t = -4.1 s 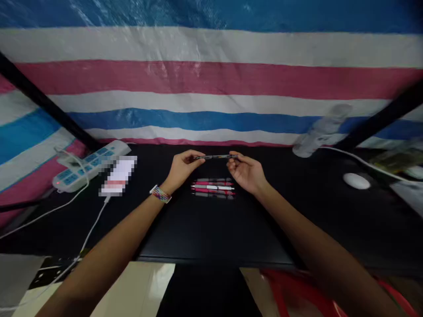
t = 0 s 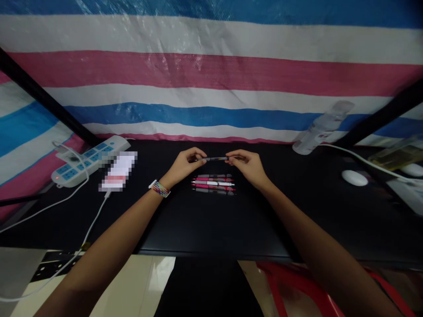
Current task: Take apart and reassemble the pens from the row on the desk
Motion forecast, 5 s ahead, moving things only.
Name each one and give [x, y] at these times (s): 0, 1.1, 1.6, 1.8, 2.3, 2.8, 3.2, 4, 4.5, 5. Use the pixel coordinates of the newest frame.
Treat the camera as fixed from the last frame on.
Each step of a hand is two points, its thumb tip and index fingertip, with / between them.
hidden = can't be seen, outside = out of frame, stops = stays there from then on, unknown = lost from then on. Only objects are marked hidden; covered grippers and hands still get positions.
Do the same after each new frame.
black pen with gray grip: [217, 158] [214, 174] stops
black pen with gray grip: [213, 191] [213, 191] [212, 196] [211, 198] [218, 175] [219, 165] [217, 157] [216, 156] stops
left hand: [207, 161]/[206, 158] [207, 169]/[207, 172] [207, 169]/[209, 172] [208, 169]/[209, 173] [207, 159]/[210, 168] [210, 159]/[209, 162] [206, 155]/[205, 153] [204, 151]/[203, 162] [205, 152]/[203, 159] [203, 149]/[200, 157]
right hand: [227, 159]/[226, 156] [219, 176]/[219, 181] [207, 198]/[207, 198] [207, 198]/[205, 201] [216, 176]/[211, 176] [224, 161]/[222, 167] [228, 156]/[229, 156] [227, 156]/[227, 151] [228, 154]/[226, 154] [229, 154]/[230, 153]

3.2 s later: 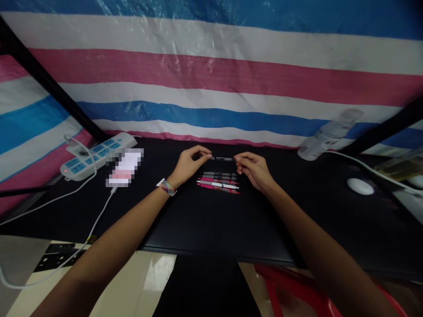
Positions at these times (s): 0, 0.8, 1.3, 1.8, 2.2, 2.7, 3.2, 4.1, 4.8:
black pen with gray grip: [223, 158] [222, 157] [222, 157] [221, 156] [221, 156] [221, 151] stops
left hand: [212, 155]/[211, 153] [210, 151]/[208, 163] [211, 153]/[209, 159] [209, 150]/[206, 157] [210, 153]/[206, 154] [203, 150]/[203, 146] [201, 148]/[202, 146] [202, 144]/[200, 154] [202, 145]/[199, 153]
right hand: [235, 157]/[235, 158] [234, 158]/[234, 153] [235, 155]/[233, 156] [236, 156]/[236, 155] [237, 154]/[237, 155] [243, 153]/[243, 152] [248, 152]/[247, 152] stops

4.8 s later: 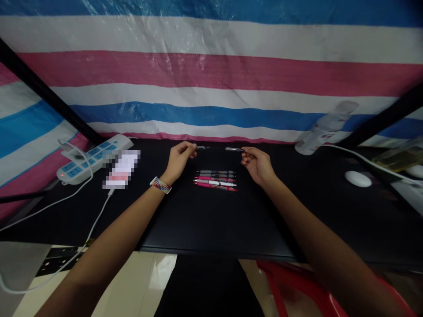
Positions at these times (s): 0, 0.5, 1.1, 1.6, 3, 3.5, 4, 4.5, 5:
left hand: [197, 144]/[195, 152] [196, 145]/[195, 151] [197, 145]/[196, 150] [203, 146]/[198, 164] [207, 153]/[208, 153] stops
right hand: [245, 150]/[244, 149] [246, 150]/[245, 149] [245, 150]/[244, 149] [233, 153]/[234, 151] [231, 154]/[232, 153] [235, 152]/[231, 151] [239, 151]/[233, 145] [239, 152]/[234, 147] [243, 150]/[236, 145]

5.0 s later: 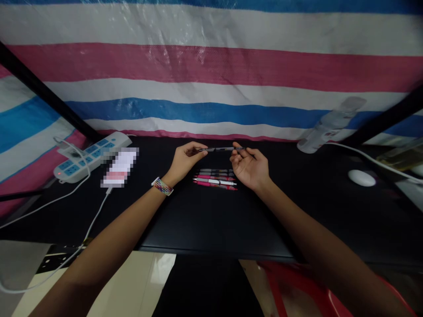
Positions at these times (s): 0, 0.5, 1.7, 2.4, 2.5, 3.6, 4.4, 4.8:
black pen with gray grip: [220, 149] [220, 149] [220, 149] [220, 150] [220, 150] [220, 149] [217, 167] [217, 168]
left hand: [209, 152]/[207, 148] [209, 153]/[207, 148] [210, 153]/[208, 149] [210, 154]/[209, 150] [210, 154]/[209, 150] [208, 153]/[207, 150] [208, 165]/[210, 166] [207, 165]/[210, 167]
right hand: [243, 148]/[236, 143] [242, 150]/[238, 145] [241, 149]/[239, 143] [243, 149]/[241, 145] [242, 149]/[241, 146] [243, 145]/[234, 144] [227, 165]/[225, 168] [227, 166]/[224, 170]

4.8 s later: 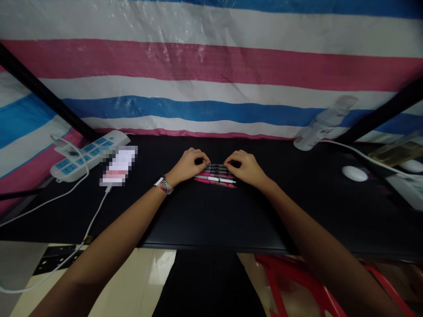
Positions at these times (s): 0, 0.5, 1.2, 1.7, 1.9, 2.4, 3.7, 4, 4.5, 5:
red pen with pink grip: [215, 183] [215, 183] [215, 183] [215, 183] [215, 183] [213, 181] [219, 159] [217, 146] stops
left hand: [206, 163]/[210, 165] [208, 160]/[211, 162] [210, 155]/[214, 160] [203, 153]/[208, 158] [202, 154]/[207, 159] [200, 153]/[205, 158] [213, 154]/[213, 156] [208, 144]/[208, 145] [208, 145]/[209, 147] [210, 149]/[206, 149]
right hand: [226, 164]/[224, 167] [227, 161]/[223, 161] [226, 161]/[220, 158] [223, 162]/[218, 158] [222, 161]/[218, 156] [215, 182]/[213, 186] [222, 159]/[222, 159] [225, 147]/[226, 144] stops

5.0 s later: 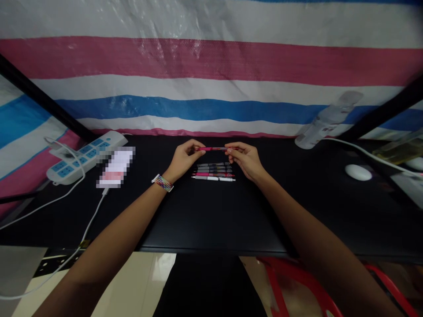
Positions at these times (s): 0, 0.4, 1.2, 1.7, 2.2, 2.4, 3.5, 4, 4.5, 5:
left hand: [208, 149]/[204, 149] [205, 147]/[204, 146] [197, 144]/[197, 142] [194, 141]/[195, 145] [195, 140]/[194, 147] [195, 141]/[195, 145] [205, 147]/[203, 148] [204, 146]/[204, 145] [205, 151]/[204, 140] [206, 152]/[207, 146]
right hand: [225, 150]/[225, 146] [227, 149]/[226, 146] [237, 146]/[233, 143] [239, 143]/[235, 143] [238, 138]/[238, 145] [237, 137]/[238, 144] [228, 145]/[227, 146] [228, 143]/[226, 147] [227, 143]/[226, 147] [228, 142]/[228, 150]

